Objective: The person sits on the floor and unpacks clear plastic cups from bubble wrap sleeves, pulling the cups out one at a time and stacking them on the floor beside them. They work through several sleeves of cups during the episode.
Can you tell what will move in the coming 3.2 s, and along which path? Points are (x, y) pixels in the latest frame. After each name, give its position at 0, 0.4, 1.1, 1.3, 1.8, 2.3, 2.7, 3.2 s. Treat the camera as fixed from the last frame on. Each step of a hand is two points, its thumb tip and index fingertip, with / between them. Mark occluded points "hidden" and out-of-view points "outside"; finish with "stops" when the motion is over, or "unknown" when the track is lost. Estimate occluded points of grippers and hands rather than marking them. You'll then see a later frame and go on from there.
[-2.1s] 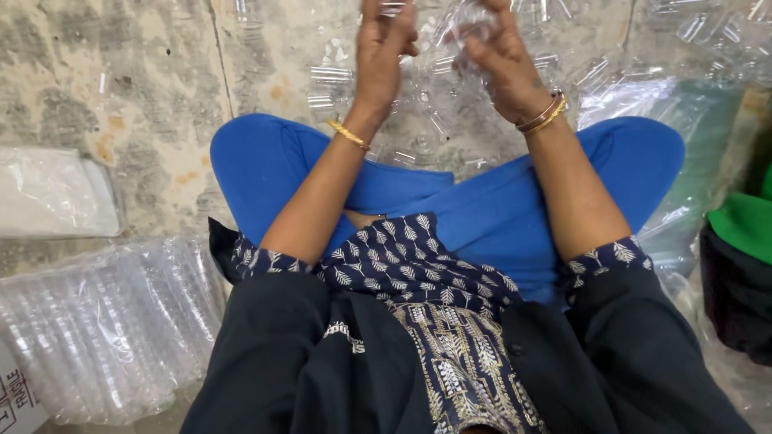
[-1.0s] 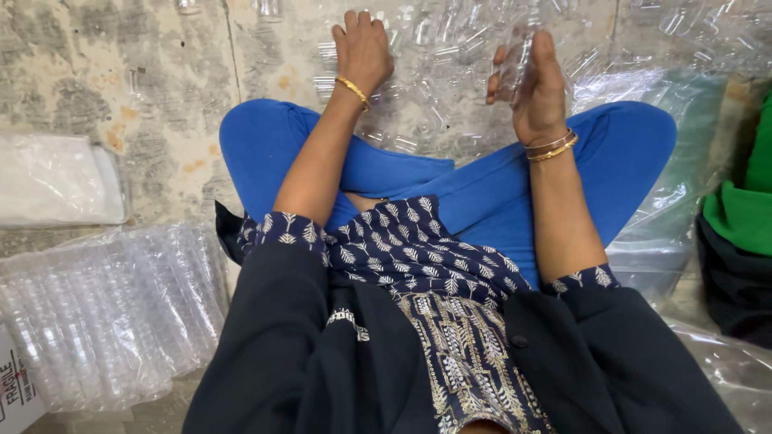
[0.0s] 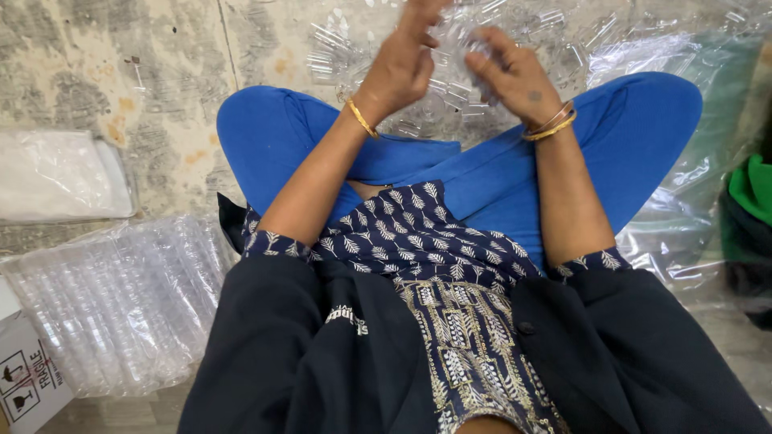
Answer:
stack of clear plastic cups: (480, 54) (456, 61) (499, 44) (488, 42) (490, 40) (464, 38) (473, 39) (378, 30)
left hand: (423, 54)/(441, 5) (422, 79)/(429, 62) (355, 33)/(353, 4) outside (355, 70)/(355, 60) (353, 23)/outside outside (311, 6)/outside
right hand: (471, 57)/(470, 39) (453, 55)/(461, 51) outside/(486, 10) (526, 0)/(474, 10) outside/(477, 9) (491, 8)/(447, 26) (507, 4)/(454, 27) (425, 72)/(426, 57)

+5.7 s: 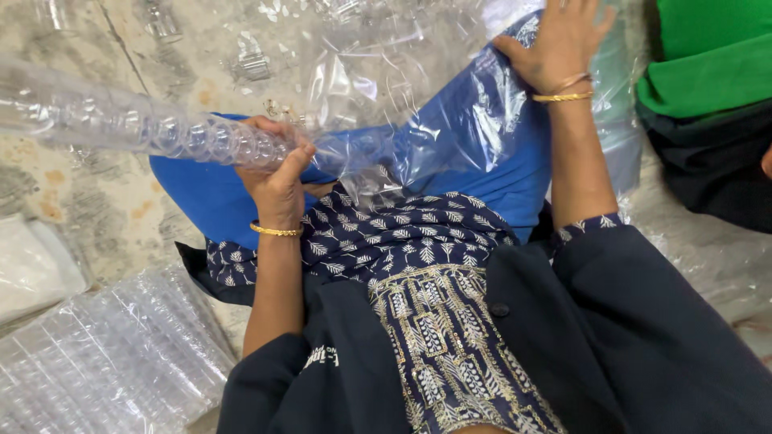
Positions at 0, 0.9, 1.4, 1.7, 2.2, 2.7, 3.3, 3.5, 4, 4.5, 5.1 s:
stack of clear plastic cups: (139, 123) (97, 278) (206, 205) (345, 94) (67, 194) (313, 99) (341, 44) (307, 45) (336, 69) (358, 160) (362, 149)
clear plastic bag: hidden (353, 200) (353, 142) (153, 221) (227, 195) (314, 57) (181, 82) (181, 90) (242, 161) (269, 202) (324, 197)
left hand: (306, 149)/(268, 127) (288, 161)/(235, 154) (379, 169)/(349, 141) (397, 164)/(350, 106) (296, 136)/(249, 126) (278, 159)/(251, 140) (336, 150)/(330, 124) (335, 142)/(322, 109) (371, 120)/(338, 94) (386, 225)/(368, 198) (257, 127)/(260, 95)

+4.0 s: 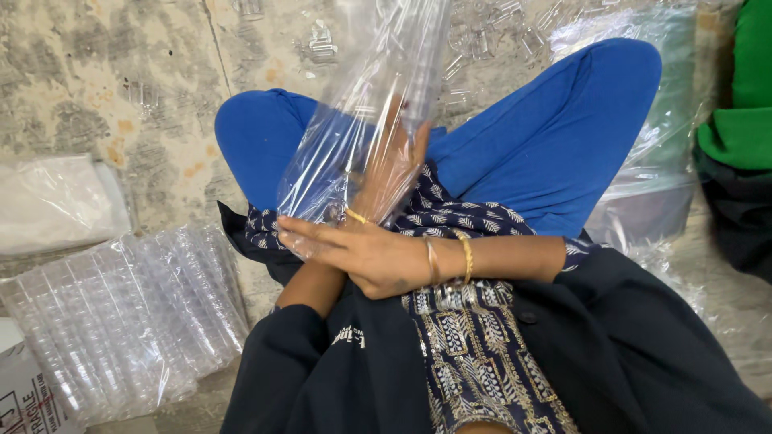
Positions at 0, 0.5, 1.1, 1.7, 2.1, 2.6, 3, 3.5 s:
stack of clear plastic cups: (416, 72) (420, 158) (420, 150) (415, 141) stops
clear plastic bag: (362, 133) (366, 174) (391, 184) (385, 163) stops
left hand: (427, 125)/(400, 97) (422, 228)/(409, 199) (319, 116)/(327, 87) (340, 60)/(338, 42) (344, 46)/(340, 29) (399, 84)/(424, 42) (420, 106)/(428, 62) (427, 93)/(433, 57)
right hand: (354, 266)/(283, 238) (348, 300)/(343, 284) (407, 206)/(406, 196) (465, 123)/(438, 86) (442, 107)/(440, 46) (438, 105)/(437, 32) (432, 102)/(426, 40) (451, 65)/(450, 22)

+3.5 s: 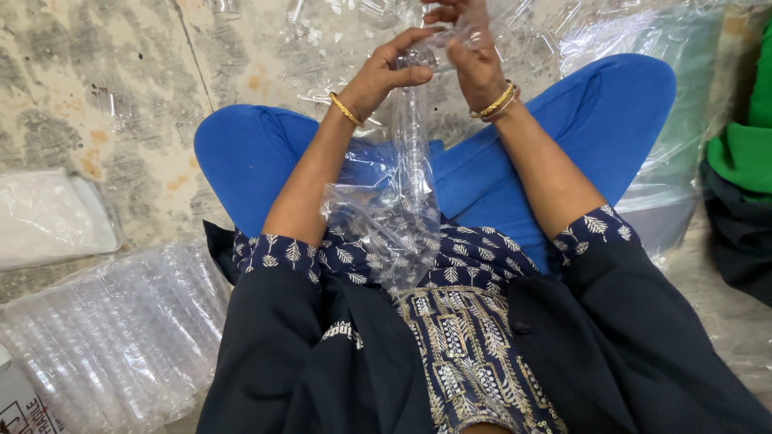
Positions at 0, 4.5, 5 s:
stack of clear plastic cups: (440, 46) (516, 24) (498, 21)
right hand: (454, 44)/outside outside outside

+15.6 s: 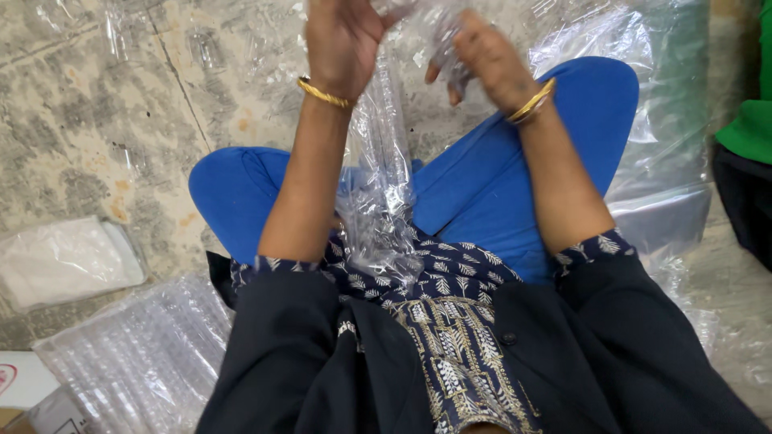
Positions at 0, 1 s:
clear plastic bag: (376, 175) (404, 133)
stack of clear plastic cups: (444, 42) (350, 210)
left hand: outside (305, 241)/(292, 204)
right hand: (464, 39)/(446, 47) (442, 147)/(409, 146)

